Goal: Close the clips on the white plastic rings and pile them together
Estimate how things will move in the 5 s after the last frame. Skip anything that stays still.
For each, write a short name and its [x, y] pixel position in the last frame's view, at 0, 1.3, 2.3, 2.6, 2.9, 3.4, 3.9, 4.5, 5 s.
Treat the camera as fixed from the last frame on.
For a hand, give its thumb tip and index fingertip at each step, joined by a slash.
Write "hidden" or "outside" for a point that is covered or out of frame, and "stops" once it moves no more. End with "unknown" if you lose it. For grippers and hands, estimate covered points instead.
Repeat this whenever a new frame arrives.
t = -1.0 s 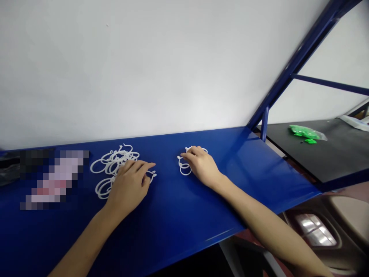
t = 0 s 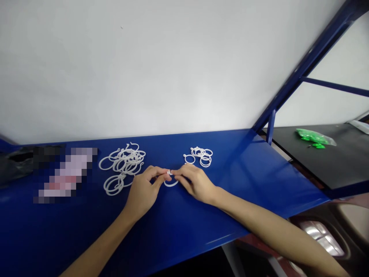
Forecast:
white plastic clip ring: [171, 179] [191, 168] [191, 168] [191, 168] hidden hidden hidden hidden hidden
white plastic clip ring: hidden hidden [142, 161] [154, 159] [171, 170] [171, 173] [169, 178] [170, 177] [190, 168]
white plastic clip ring: hidden hidden hidden [153, 155] [161, 153] stops
left hand: [168, 171]/[169, 174] [147, 166]/[145, 158] [143, 164]/[147, 161] [152, 165]/[157, 162] [162, 172]/[169, 169] [168, 172]/[169, 171] [165, 174]/[171, 173] [167, 174]/[171, 173] [158, 170]/[159, 160]
right hand: [176, 177]/[170, 177] [192, 155]/[190, 155] [193, 155]/[190, 155] [192, 156]/[188, 151] [176, 175]/[172, 165] [178, 173]/[170, 168] [175, 179]/[168, 179] [176, 178]/[168, 177] [193, 156]/[190, 152]

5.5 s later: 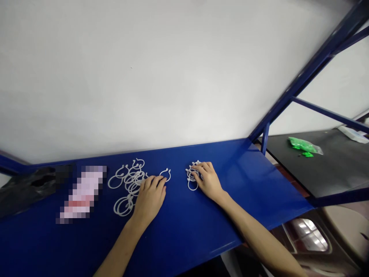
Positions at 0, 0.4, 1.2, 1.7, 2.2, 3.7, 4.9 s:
white plastic clip ring: [165, 175] [163, 179] [171, 184] [176, 191] [175, 196] [193, 185] hidden
white plastic clip ring: hidden hidden hidden hidden hidden [139, 183] [177, 193]
left hand: [164, 186]/[168, 179] [163, 186]/[167, 183] [172, 192]/[176, 188] [173, 191]/[173, 184] [171, 193]/[175, 185] [142, 180]/[142, 176] [179, 201]/[184, 199]
right hand: [193, 173]/[190, 168] [192, 174]/[189, 170] [185, 185]/[182, 178] [182, 189]/[180, 187] [179, 196]/[176, 196] [197, 169]/[193, 165] [184, 189]/[183, 188]

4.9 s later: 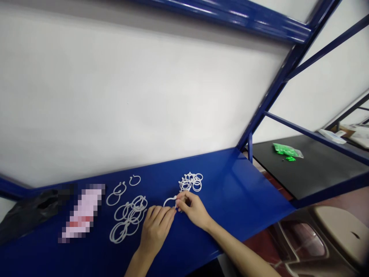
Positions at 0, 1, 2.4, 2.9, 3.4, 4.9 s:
white plastic clip ring: [171, 205] [172, 198] [183, 197] [183, 197] hidden hidden
white plastic clip ring: [134, 181] [134, 181] [154, 183] [167, 188] [174, 191] [193, 181]
left hand: [171, 211]/[176, 210] [168, 195]/[170, 195] [155, 187]/[155, 188] [169, 194]/[170, 194] [175, 200]/[179, 198] [141, 196]/[144, 191]
right hand: [175, 200]/[176, 199] [176, 195]/[174, 197] [189, 182]/[187, 181] [189, 186]/[187, 186] [179, 191]/[178, 187] [193, 179]/[191, 178]

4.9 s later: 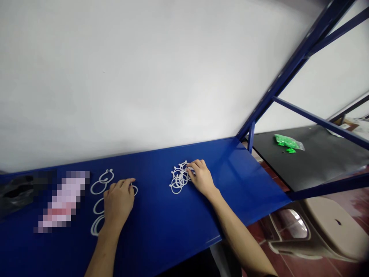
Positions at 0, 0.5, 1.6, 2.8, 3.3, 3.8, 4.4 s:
white plastic clip ring: [130, 189] [140, 184] [166, 191] [182, 174] hidden hidden hidden
white plastic clip ring: [99, 187] [99, 187] [99, 187] [112, 177] [149, 189] [155, 206] [156, 205]
left hand: [131, 184]/[135, 180] [141, 179]/[141, 175] [165, 190]/[165, 192] [115, 174]/[114, 175] [143, 188]/[141, 187] [153, 205]/[151, 204] [152, 205]/[152, 200]
right hand: [188, 168]/[186, 168] [173, 183]/[169, 180] [171, 191]/[163, 194] [182, 171]/[180, 170] [164, 195]/[164, 187] [160, 208]/[154, 208] [159, 205]/[159, 201]

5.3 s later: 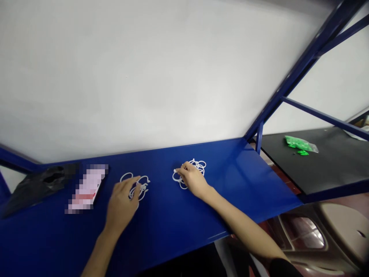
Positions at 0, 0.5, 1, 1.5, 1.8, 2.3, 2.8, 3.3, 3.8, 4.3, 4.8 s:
white plastic clip ring: hidden [144, 182] [156, 181] [164, 187] [165, 192] [178, 175] [185, 166] hidden hidden hidden hidden
white plastic clip ring: hidden hidden hidden hidden hidden hidden [144, 187] [151, 181] [158, 190] [159, 189] [165, 184]
white plastic clip ring: hidden hidden hidden hidden hidden hidden hidden [145, 185] [155, 190] [152, 193] [156, 197]
white plastic clip ring: hidden hidden hidden hidden hidden hidden hidden [154, 184] [161, 187] [157, 190] [161, 188]
left hand: [140, 185]/[141, 177] [144, 180]/[151, 178] [152, 178]/[150, 179] [160, 186]/[161, 185] [162, 190]/[164, 192] [152, 182]/[156, 175] [142, 181]/[144, 179] [146, 179]/[144, 178] [155, 182]/[154, 180] [153, 185]/[155, 181] [159, 188]/[163, 188]
right hand: [178, 173]/[176, 172] [182, 168]/[180, 166] [162, 191]/[162, 181] [170, 189]/[164, 182] [170, 193]/[164, 190] [181, 171]/[176, 169] [184, 162]/[182, 163] [165, 185]/[165, 179] [160, 197]/[162, 191] [161, 192]/[160, 187] [164, 186]/[164, 179]

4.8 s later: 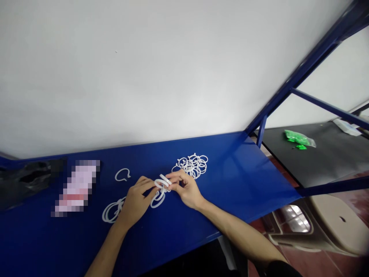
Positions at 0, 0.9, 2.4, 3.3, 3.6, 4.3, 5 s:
white plastic clip ring: [165, 181] [162, 183] [161, 191] [203, 170] [205, 174] stops
white plastic clip ring: [157, 199] [165, 198] [165, 198] [165, 198] [171, 202] [173, 198] [179, 200]
white plastic clip ring: [161, 185] [165, 181] [145, 184] stops
left hand: [158, 185]/[162, 185] [158, 185]/[162, 186] [160, 185]/[158, 190] [160, 189]/[169, 182] [167, 189]/[166, 191] [164, 185]/[164, 178] [167, 190]/[170, 184]
right hand: [165, 184]/[165, 176] [168, 190]/[161, 187] [169, 185]/[166, 184] [204, 168]/[202, 167] [206, 169]/[205, 166] [170, 189]/[170, 186] [174, 193]/[171, 195]

